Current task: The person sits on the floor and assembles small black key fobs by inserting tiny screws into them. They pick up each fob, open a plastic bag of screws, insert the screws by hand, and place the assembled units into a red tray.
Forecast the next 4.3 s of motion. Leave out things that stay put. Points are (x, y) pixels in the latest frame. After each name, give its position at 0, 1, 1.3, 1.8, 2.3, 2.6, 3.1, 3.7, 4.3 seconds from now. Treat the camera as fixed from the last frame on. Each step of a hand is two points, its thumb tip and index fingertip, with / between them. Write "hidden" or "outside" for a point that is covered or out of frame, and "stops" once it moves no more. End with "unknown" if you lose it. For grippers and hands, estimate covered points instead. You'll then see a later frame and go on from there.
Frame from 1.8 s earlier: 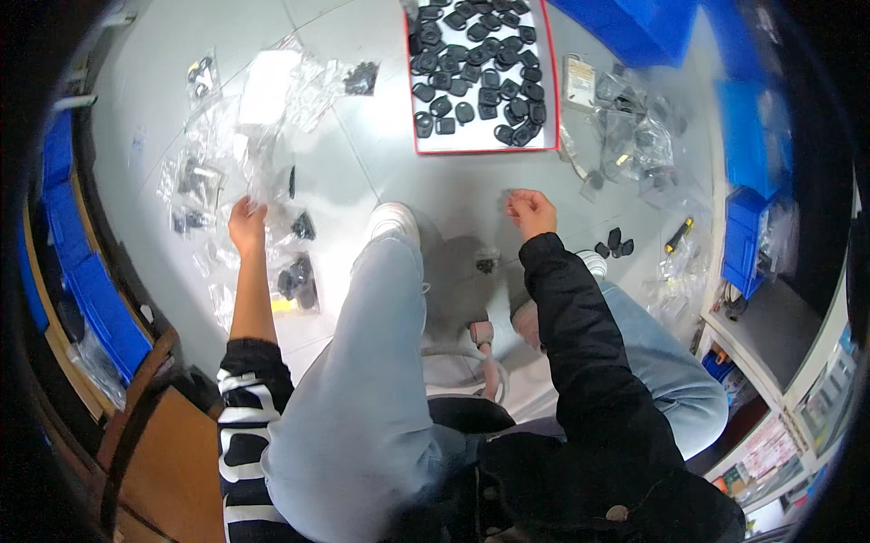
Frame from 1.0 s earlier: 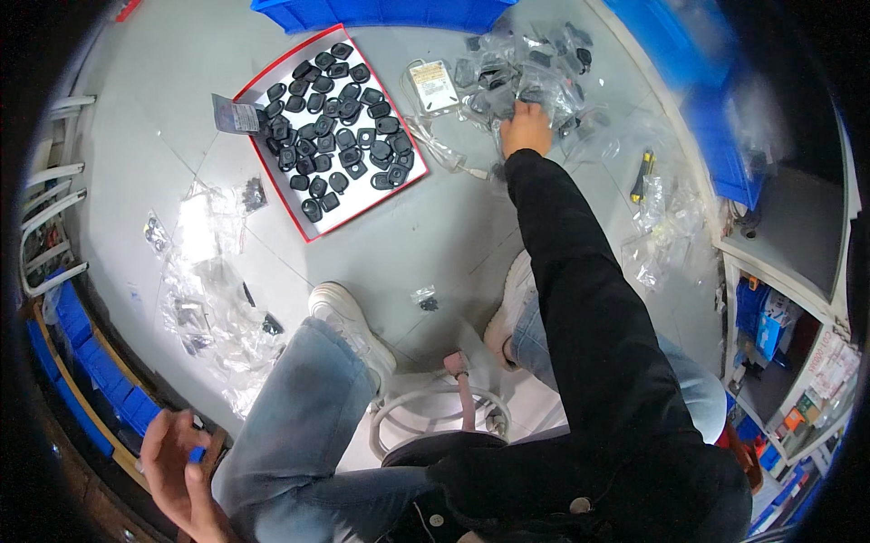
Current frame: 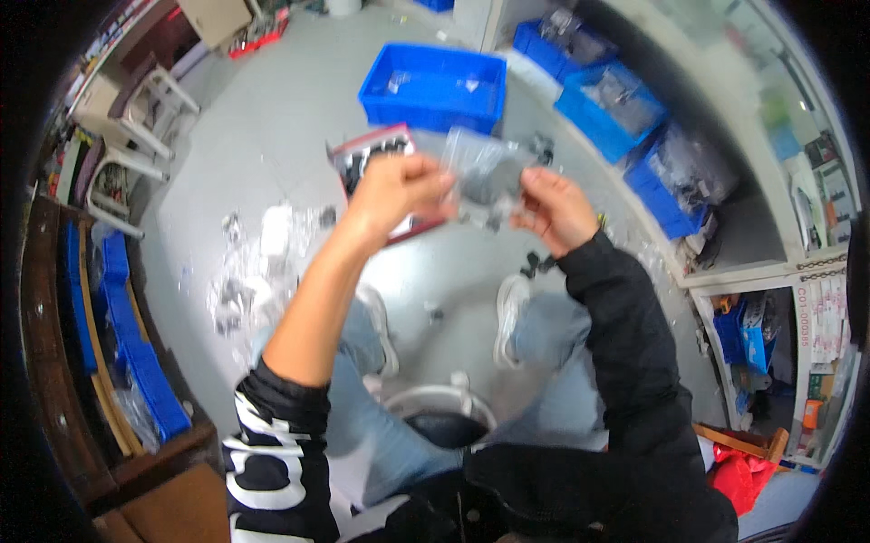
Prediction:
small frosted zip bag: (487, 170) (466, 234) (459, 223) (464, 228) (462, 200) (449, 180) (446, 172) (458, 146) (474, 140)
round black key fob shell half: hidden hidden hidden hidden hidden hidden hidden (406, 178) (426, 185)
left hand: (446, 181)/(450, 180) (469, 218)/(459, 227) (467, 217)/(454, 224) (462, 212)/(464, 225) (431, 191)/(439, 184) (408, 167)/(425, 154) (397, 158)/(441, 150) (388, 137)/(418, 125) (423, 153)/(451, 145)
right hand: (530, 179)/(520, 183) (470, 206)/(468, 219) (460, 206)/(462, 218) (472, 207)/(473, 220) (486, 193)/(496, 202) (479, 172)/(453, 184) (476, 173)/(465, 159) (496, 146)/(490, 147) (498, 132)/(501, 130)

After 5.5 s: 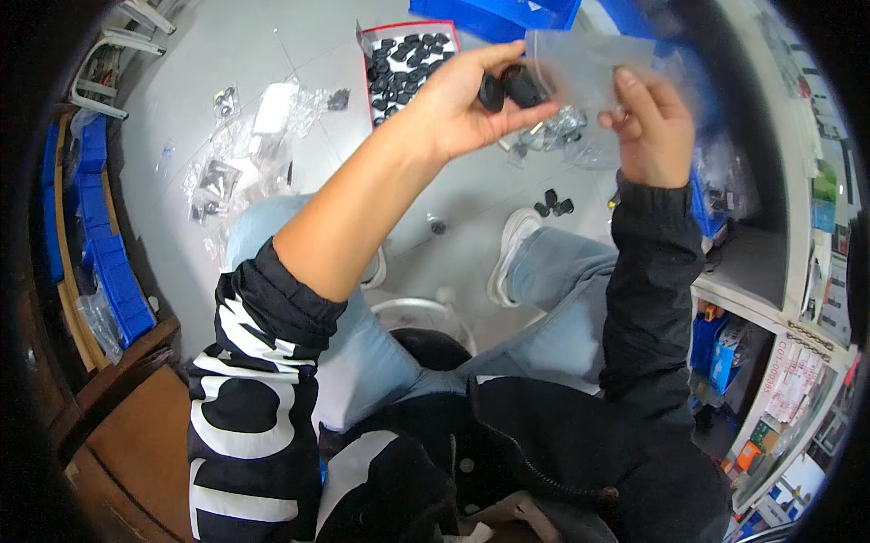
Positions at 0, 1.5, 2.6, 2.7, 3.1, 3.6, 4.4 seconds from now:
small frosted zip bag: (587, 71) (599, 49) (568, 71) (679, 69) (565, 196) (546, 182) (509, 157)
round black key fob shell half: (491, 92) (453, 77) (468, 101) (442, 81) (254, 83) (318, 151) (319, 174)
black key fob shell half with loop: (523, 86) (497, 63) (502, 90) (480, 68) (281, 57) (333, 146) (332, 172)
left hand: (513, 40)/(538, 58) (473, 22)/(527, 36) (485, 52)/(513, 68) (459, 25)/(508, 38) (261, 41)/(297, 23) (314, 136)/(331, 135) (311, 164)/(332, 161)
right hand: (624, 81)/(618, 73) (644, 64)/(624, 53) (621, 69)/(615, 52) (720, 86)/(715, 73) (581, 191)/(578, 191) (449, 115)/(448, 113) (438, 119)/(438, 113)

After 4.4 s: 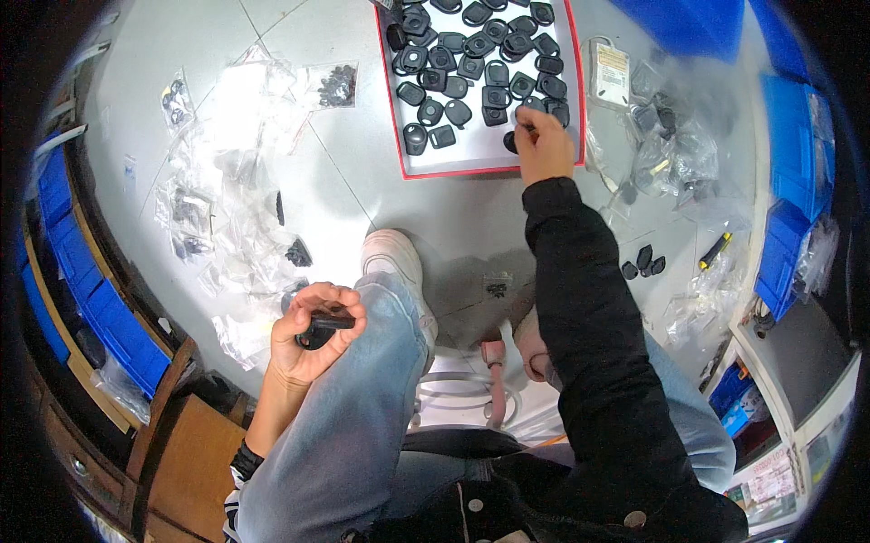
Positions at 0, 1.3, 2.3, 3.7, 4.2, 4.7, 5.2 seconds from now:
round black key fob shell half: (313, 334) (318, 330) (322, 327) (328, 324) (318, 323) (298, 294) (282, 533)
black key fob shell half with loop: (334, 322) (337, 316) (340, 313) (348, 310) (339, 306) (316, 262) outside
left hand: (295, 313)/(329, 290) (300, 308)/(331, 281) (300, 305)/(330, 276) (307, 299)/(342, 273) (303, 294)/(339, 266) (267, 254)/(320, 191) outside
right hand: (515, 127)/(515, 112) (460, 100)/(457, 79) (461, 142)/(469, 112) (542, 133)/(541, 125) (545, 124)/(547, 125) (501, 173)/(497, 166) outside

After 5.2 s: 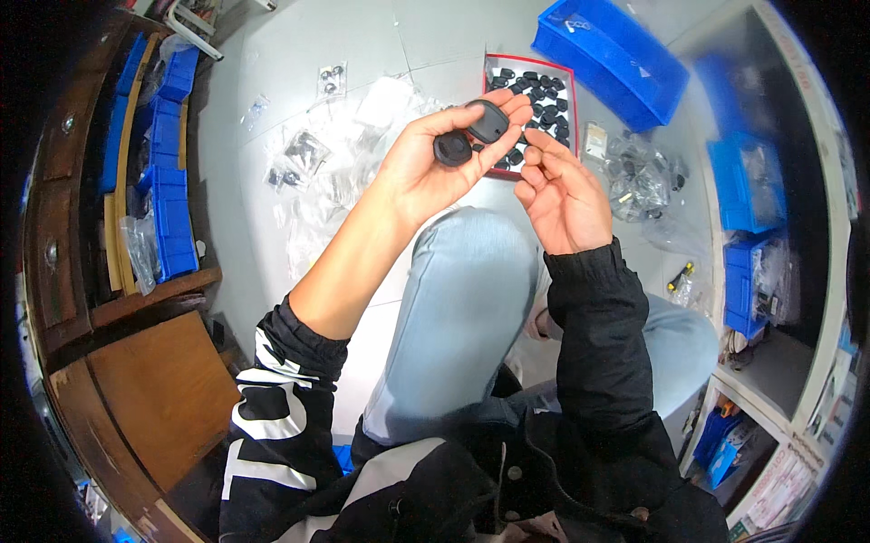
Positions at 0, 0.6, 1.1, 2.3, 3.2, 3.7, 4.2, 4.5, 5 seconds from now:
round black key fob shell half: (453, 148) (393, 250) (370, 288) (500, 395) (510, 402) (490, 387) (485, 299) (504, 277) (526, 251)
black key fob shell half with loop: (487, 121) (409, 199) (387, 297) (498, 381) hidden hidden hidden hidden hidden
tiny black fob insert: hidden (427, 242) (413, 277) hidden hidden hidden hidden hidden hidden
left hand: (469, 99)/(505, 94) (365, 185)/(418, 148) (367, 234)/(387, 228) (497, 355)/(546, 323) (515, 365)/(553, 331) (502, 347)/(524, 322) (505, 234)/(491, 262) (488, 213)/(477, 237) (534, 203)/(537, 222)
right hand: (549, 154)/(527, 135) (550, 269)/(522, 246) (438, 297)/(440, 272) (535, 388)/(550, 391) (556, 395)/(575, 400) (597, 425)/(609, 415) (643, 364)/(638, 364) (656, 355)/(657, 361) (663, 353)/(660, 358)

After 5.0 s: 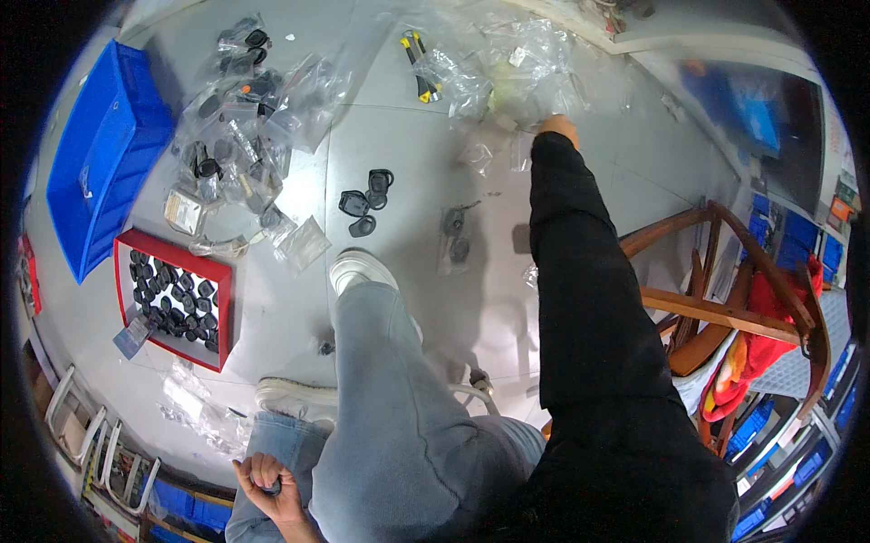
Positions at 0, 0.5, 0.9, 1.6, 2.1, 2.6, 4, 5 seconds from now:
round black key fob shell half: (272, 485) outside outside outside outside outside outside outside
clear zip bag with white label: (541, 109) (448, 384) outside outside outside (322, 532) outside outside
left hand: (233, 461)/(246, 477) outside/(232, 528) outside outside outside outside/(288, 539) outside/(267, 538) outside
right hand: (544, 122)/(552, 125) (547, 388)/(492, 385) outside outside outside (337, 535)/(306, 535) outside outside

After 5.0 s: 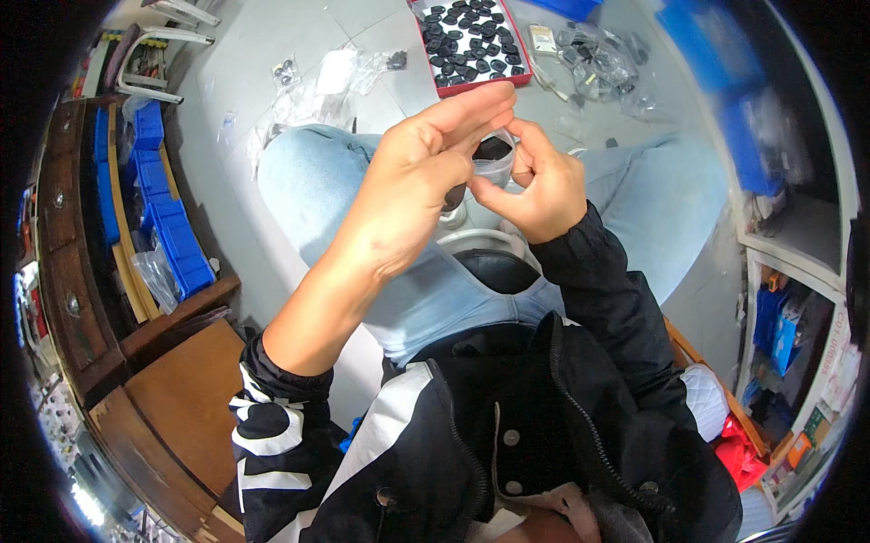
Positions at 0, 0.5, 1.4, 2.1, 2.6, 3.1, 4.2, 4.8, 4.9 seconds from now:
round black key fob shell half: (454, 195) (474, 168) hidden hidden hidden hidden hidden hidden hidden
clear zip bag with white label: (492, 160) (479, 181) (506, 156) (489, 160) (447, 187) (470, 163) hidden (450, 125) (447, 122)
left hand: (473, 161)/(503, 89) (470, 129)/(522, 55) (501, 146)/(498, 103) (496, 153)/(492, 107) (418, 134)/(426, 127) (452, 137)/(448, 134) (291, 146)/(295, 147) (343, 168)/(336, 176) (335, 161)/(328, 166)
right hand: (473, 181)/(499, 123) (465, 206)/(477, 140) (480, 193)/(495, 124) (472, 198)/(489, 123) (633, 113)/(499, 87) (656, 109)/(530, 58) (519, 125)/(518, 120) (459, 123)/(462, 116) (460, 117)/(464, 109)

